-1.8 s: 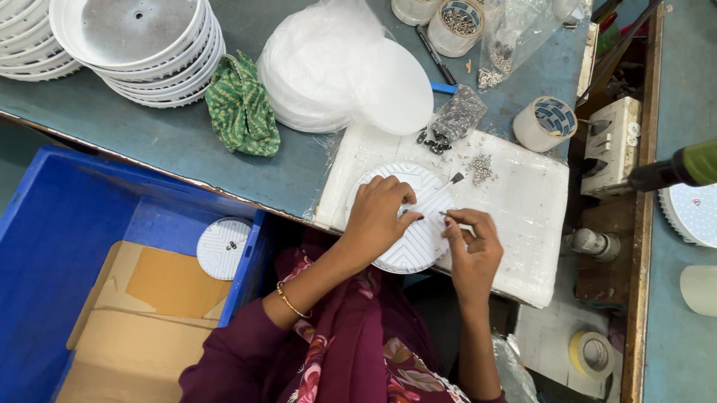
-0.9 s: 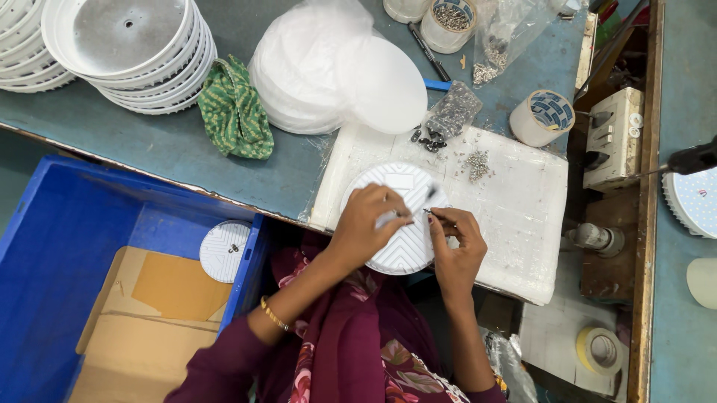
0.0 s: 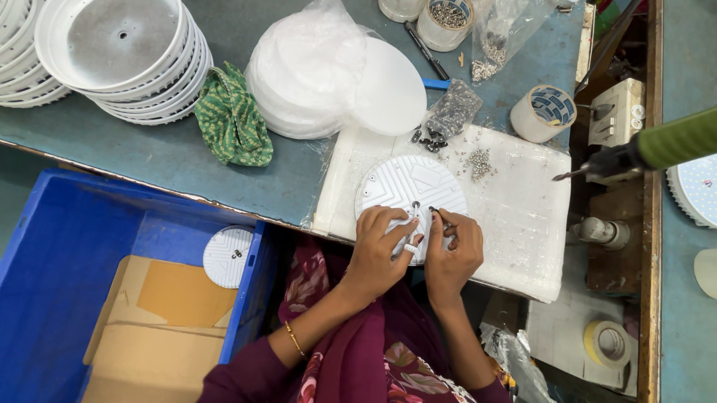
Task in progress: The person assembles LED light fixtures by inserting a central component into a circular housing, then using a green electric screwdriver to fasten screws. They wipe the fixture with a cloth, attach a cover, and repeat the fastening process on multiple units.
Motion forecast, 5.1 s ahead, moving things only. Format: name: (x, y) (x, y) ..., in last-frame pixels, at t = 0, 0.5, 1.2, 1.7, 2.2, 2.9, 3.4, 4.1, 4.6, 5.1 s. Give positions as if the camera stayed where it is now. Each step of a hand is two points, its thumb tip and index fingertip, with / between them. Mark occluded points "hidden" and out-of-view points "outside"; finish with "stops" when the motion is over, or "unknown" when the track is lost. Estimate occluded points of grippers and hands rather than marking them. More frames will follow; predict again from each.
small black cable clamp: (432, 209) (417, 210) stops
green electric screwdriver: (661, 147) (661, 147) (661, 147) (661, 147) (661, 147) (546, 164) (524, 161) (512, 166) (501, 157) (485, 172)
left hand: (412, 245)/(416, 226) (412, 241)/(412, 229) (391, 251)/(397, 233) (408, 216)/(411, 211) (407, 216)/(410, 213) (414, 217)/(411, 212) (412, 215)/(413, 211) (413, 218)/(413, 213) (410, 220)/(410, 211) (406, 211)/(412, 202)
right hand: (436, 216)/(440, 214) (427, 219)/(429, 209) (421, 226)/(421, 213) (425, 225)/(421, 215) (702, 187)/(688, 172) (648, 203)/(541, 155) (591, 197)/(509, 161) (573, 218)/(499, 171) (577, 205)/(500, 161) (488, 184)/(490, 165)

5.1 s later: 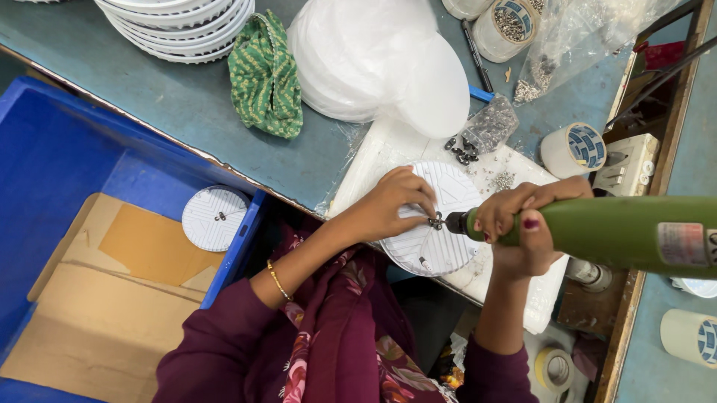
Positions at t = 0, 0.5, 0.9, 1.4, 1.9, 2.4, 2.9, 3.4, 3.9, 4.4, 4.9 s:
round white light fixture: (428, 217) (429, 218) (431, 218) (429, 217) (430, 217) (430, 218) (430, 219) (433, 219) (435, 214) (125, 186) (112, 225)
green electric screwdriver: (599, 231) (598, 218) (605, 225) (593, 228) (603, 221) (593, 211) (584, 214) (618, 207) hidden hidden hidden
left hand: (423, 218)/(432, 211) (407, 180)/(426, 157) (408, 180)/(426, 158) (407, 182)/(426, 159) (407, 181)/(426, 158) (408, 180)/(426, 159) (408, 182)/(426, 159) (404, 201)/(429, 181) (411, 256)/(441, 236) (57, 211)/(72, 208) (75, 248)/(98, 244)
right hand: (540, 221)/(540, 200) (528, 196)/(538, 192) (547, 202)/(557, 201) (519, 203)/(533, 206) (549, 195)/(555, 197) (542, 191)/(548, 193) (533, 193)/(543, 194) (565, 186)/(571, 185) (661, 254)/(657, 255) (520, 303)/(521, 306) (470, 311)/(472, 314)

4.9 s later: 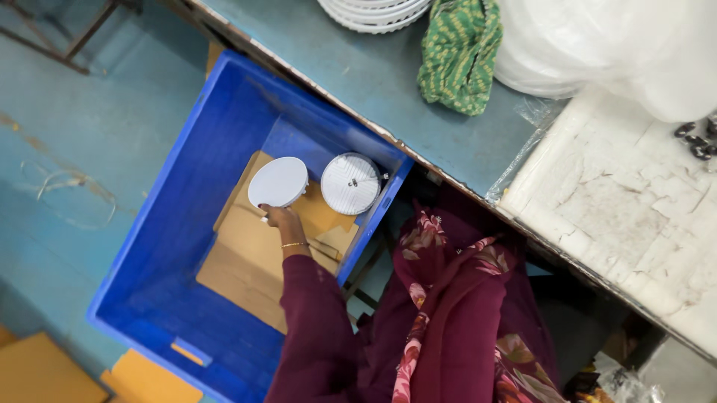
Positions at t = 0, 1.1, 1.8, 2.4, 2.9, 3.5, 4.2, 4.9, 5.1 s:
round white light fixture: (278, 182) (324, 158) stops
round white housing with LED board: hidden outside outside (692, 225) (653, 212) (669, 220) (663, 218) (681, 223) (681, 223)
green patterned cloth: (459, 54) (459, 54) (459, 54) (459, 54) (459, 54) (459, 54) (459, 54) (438, 104) (540, 269)
left hand: (248, 197)/(261, 195) (309, 109)/(311, 108) (440, 127)/(430, 105) (575, 147)/(604, 149) (566, 137)/(598, 147) (588, 142)/(621, 157) (581, 144)/(594, 127) (408, 70)/(410, 84) (542, 208)/(525, 211)
right hand: (623, 331)/(623, 333) outside outside (676, 301)/outside (641, 277)/outside (644, 287)/outside (648, 285)/outside (715, 291)/outside (603, 310)/(658, 262)

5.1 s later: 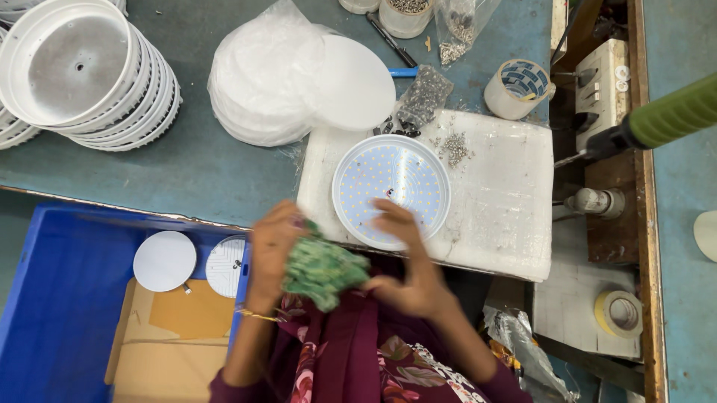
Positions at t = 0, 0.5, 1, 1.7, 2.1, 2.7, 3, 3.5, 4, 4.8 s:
green patterned cloth: (320, 269) (323, 254) (403, 233) (361, 212) (394, 230) (362, 230) (370, 232) (396, 243) (479, 201) (331, 219)
left hand: (296, 223)/(303, 230) (300, 177)/(317, 174) (347, 176)/(342, 154) (344, 176)/(347, 166) (346, 175)/(348, 166) (346, 175)/(348, 165) (346, 176)/(349, 167) (346, 175)/(349, 167) (340, 169)/(342, 156) (365, 223)/(328, 170)
right hand: (370, 277)/(377, 225) (344, 273)/(316, 254) (410, 242)/(398, 216) (374, 234)/(368, 206) (421, 248)/(391, 229) (383, 256)/(355, 228) (406, 259)/(364, 242) (432, 262)/(392, 249) (504, 220)/(478, 199) (357, 250)/(356, 215)

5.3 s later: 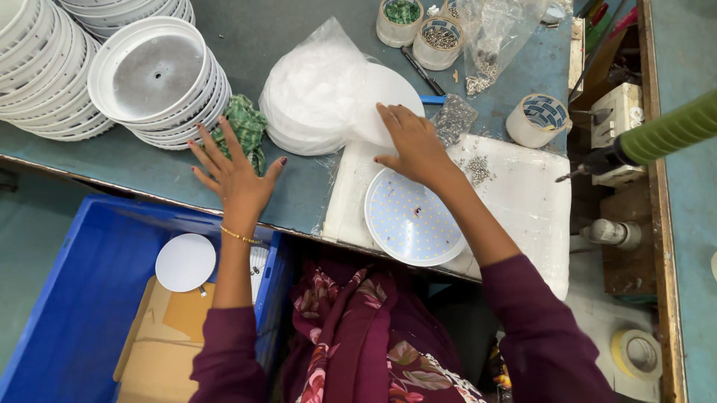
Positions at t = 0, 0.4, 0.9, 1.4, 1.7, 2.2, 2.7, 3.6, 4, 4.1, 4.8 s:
round white housing with LED board: (418, 213) (418, 213) (418, 213) (418, 213) (417, 213) (416, 212) (415, 206) (452, 226) (446, 240) (445, 241) (436, 237)
round white diffuser cover: (380, 105) (409, 72) (434, 218) (434, 232) (531, 305) (570, 297) (534, 293) (454, 279) (443, 280) (443, 280) (442, 251)
left hand: (284, 162)/(218, 116) (293, 175)/(224, 130) (394, 237)/(414, 228) (407, 239)/(425, 221) (392, 186)/(382, 163) (398, 171)/(382, 167) (373, 195)/(364, 187) (424, 235)/(458, 211) (426, 246)/(454, 224) (426, 247)/(454, 226) (434, 280)/(449, 222)
right hand: (381, 158)/(382, 106) (457, 105)/(446, 79) (504, 206)/(486, 182) (481, 254)/(483, 235) (626, 328)/(629, 316) (632, 312)/(634, 298) (610, 332)/(615, 322) (499, 313)/(497, 304) (485, 308)/(484, 298) (484, 307)/(483, 297) (445, 260)/(461, 252)

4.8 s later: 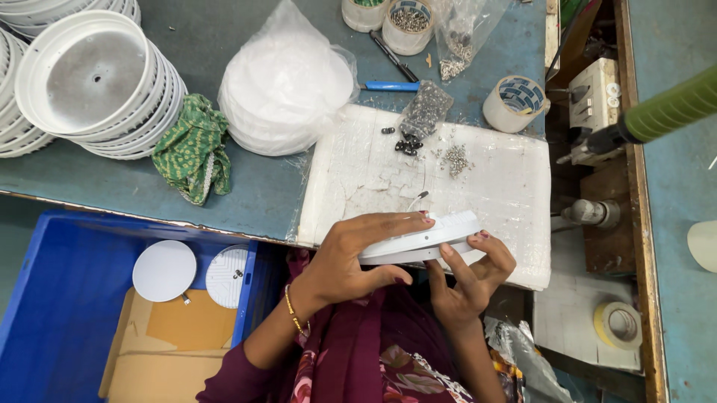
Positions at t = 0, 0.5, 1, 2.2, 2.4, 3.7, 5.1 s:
green electric screwdriver: (661, 115) (661, 115) (661, 115) (661, 115) (661, 115) (661, 115) outside
round white housing with LED board: (414, 235) (420, 245) (418, 253) (361, 231) (361, 229) (417, 256) (373, 242)
round white diffuser cover: (419, 254) (435, 262) hidden (360, 242) (362, 243) (419, 276) (369, 229)
left hand: (412, 286)/(425, 224) (421, 271)/(428, 239) (417, 284)/(430, 255) (310, 222)/(315, 202) (327, 235)/(322, 208) (421, 280)/(422, 245) (348, 254)/(373, 226)
right hand: (426, 258)/(440, 251) (424, 259)/(449, 265) (427, 267)/(463, 270) (424, 268)/(414, 240) (461, 222)/(444, 212) (480, 258)/(470, 251) (591, 139)/(702, 124)

